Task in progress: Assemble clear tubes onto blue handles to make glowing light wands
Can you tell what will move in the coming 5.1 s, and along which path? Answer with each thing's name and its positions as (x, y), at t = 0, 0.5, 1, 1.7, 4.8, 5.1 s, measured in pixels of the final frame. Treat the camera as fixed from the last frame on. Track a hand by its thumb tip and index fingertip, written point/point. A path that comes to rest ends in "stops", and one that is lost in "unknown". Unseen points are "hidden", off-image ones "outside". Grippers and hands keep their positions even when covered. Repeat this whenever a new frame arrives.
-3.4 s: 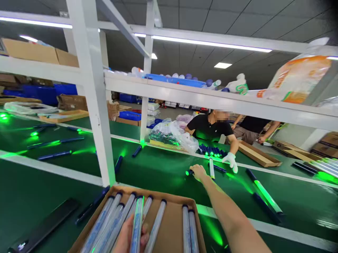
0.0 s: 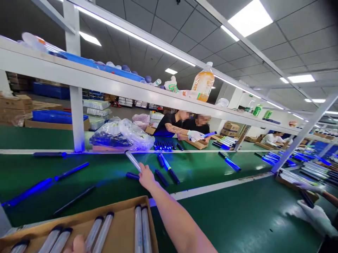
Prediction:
clear tube with green collar: (134, 161) (148, 162) (163, 162) (163, 162) hidden hidden
blue wand handle: (148, 179) (163, 173) (178, 182) (178, 182) hidden hidden
clear tube with green collar: (104, 232) hidden hidden (110, 230) (171, 179) (171, 179)
blue wand handle: (133, 176) (133, 176) (143, 176) outside (194, 194) (194, 194)
blue wand handle: hidden hidden hidden hidden (198, 181) (193, 173)
right hand: (136, 176)/(139, 166) (138, 175)/(140, 169) (138, 170)/(137, 170) outside (187, 175)/(187, 172) (186, 174)/(187, 171)

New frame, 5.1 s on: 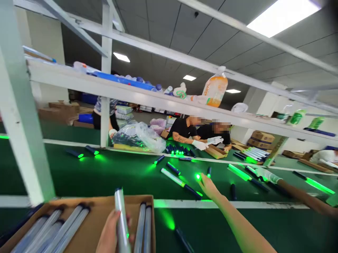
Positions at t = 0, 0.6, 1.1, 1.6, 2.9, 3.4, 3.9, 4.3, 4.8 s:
clear tube with green collar: hidden (77, 234) outside (61, 247) (77, 243) (83, 244) (89, 245) (163, 170) (166, 182)
blue wand handle: (201, 180) hidden hidden outside outside (146, 223) (168, 195) (176, 183) (180, 199)
clear tube with green collar: hidden hidden hidden hidden hidden hidden hidden (83, 221) (100, 222)
blue wand handle: (185, 241) (185, 241) (185, 241) (185, 241) (185, 241) (185, 241) (185, 241) (185, 241) outside
right hand: (194, 180)/(195, 176) outside outside outside outside unknown

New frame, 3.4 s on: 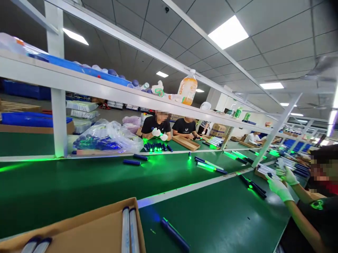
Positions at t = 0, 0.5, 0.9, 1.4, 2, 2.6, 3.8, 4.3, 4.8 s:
clear tube with green collar: outside outside (145, 172) (152, 183) (152, 183) (152, 183) (152, 183) hidden hidden
blue wand handle: (138, 229) (153, 194) (159, 181) (168, 194) (168, 194) (168, 194) (168, 194) hidden hidden
clear tube with green collar: hidden hidden outside outside (113, 241) (101, 241) (116, 251) outside outside
blue wand handle: (175, 234) (175, 234) (175, 234) (176, 242) outside outside outside outside outside

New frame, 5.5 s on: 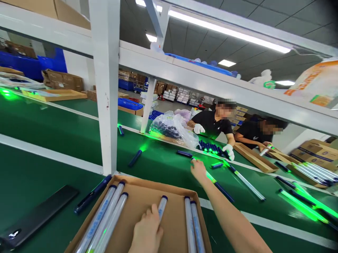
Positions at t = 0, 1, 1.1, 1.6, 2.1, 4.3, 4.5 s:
clear tube with green collar: (205, 172) (242, 192) (242, 192) (242, 192) (242, 192) hidden hidden
blue wand handle: (224, 192) (272, 223) (272, 223) (272, 223) (272, 223) hidden hidden
clear tube with green collar: (161, 211) (165, 196) (173, 201) (183, 217) (191, 221) (209, 161) (211, 162)
blue wand handle: (184, 154) outside outside outside outside (224, 189) (217, 182)
clear tube with green collar: (190, 225) (190, 225) (190, 225) (190, 225) (190, 225) (190, 225) (190, 211)
left hand: (153, 227)/(157, 215) (167, 180)/(165, 187) (173, 182)/(173, 189) (182, 197)/(188, 197) (200, 199)/(194, 209) (196, 217)/(185, 201) (189, 219)/(184, 207)
right hand: (185, 165)/(186, 162) (216, 242)/(203, 245) outside outside outside (205, 175)/(207, 172) (205, 172)/(207, 169)

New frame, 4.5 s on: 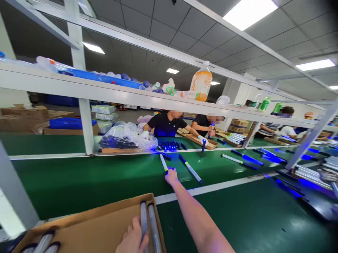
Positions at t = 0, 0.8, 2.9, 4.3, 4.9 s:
blue wand handle: (171, 180) (177, 183) hidden hidden hidden
clear tube with green collar: (144, 223) (108, 249) (140, 217) outside outside
blue wand handle: hidden hidden (191, 199) outside outside
left hand: (144, 234)/(142, 223) outside/(113, 243) (147, 212)/(146, 219) (113, 214)/(121, 224) (129, 248)/(151, 239)
right hand: (162, 175)/(165, 171) (158, 215)/(158, 212) (196, 201)/(187, 192) outside outside

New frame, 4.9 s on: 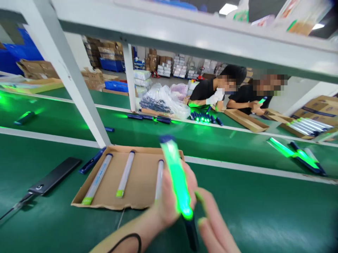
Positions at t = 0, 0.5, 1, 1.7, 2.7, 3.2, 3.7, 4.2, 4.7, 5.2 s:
clear tube with green collar: (176, 177) (175, 161) (175, 155) (225, 143) (225, 143) (225, 143) (225, 143) hidden hidden hidden
blue wand handle: (191, 234) (191, 200) (191, 186) (247, 153) (247, 153) (247, 153) (247, 153) hidden hidden hidden
clear tube with green collar: (126, 174) (126, 174) (126, 174) (143, 166) (155, 160) (165, 160) (173, 163) (180, 164) (182, 134) (184, 134)
blue wand handle: hidden (95, 131) (95, 131) (139, 134) (158, 164) (182, 204) (184, 201) (186, 199) (196, 149) (197, 149)
clear tube with green collar: (160, 179) (160, 179) (160, 179) (160, 179) (160, 179) (160, 179) (160, 179) (160, 179) (149, 170) (121, 156)
blue wand handle: hidden (117, 133) (117, 133) (117, 133) (117, 133) (117, 133) (117, 133) (117, 133) (117, 133) (145, 144)
left hand: (175, 167)/(188, 171) (203, 224)/(207, 205) (168, 161)/(169, 154) (148, 162)/(151, 156) (156, 142)/(157, 153) (164, 142)/(163, 154) unknown

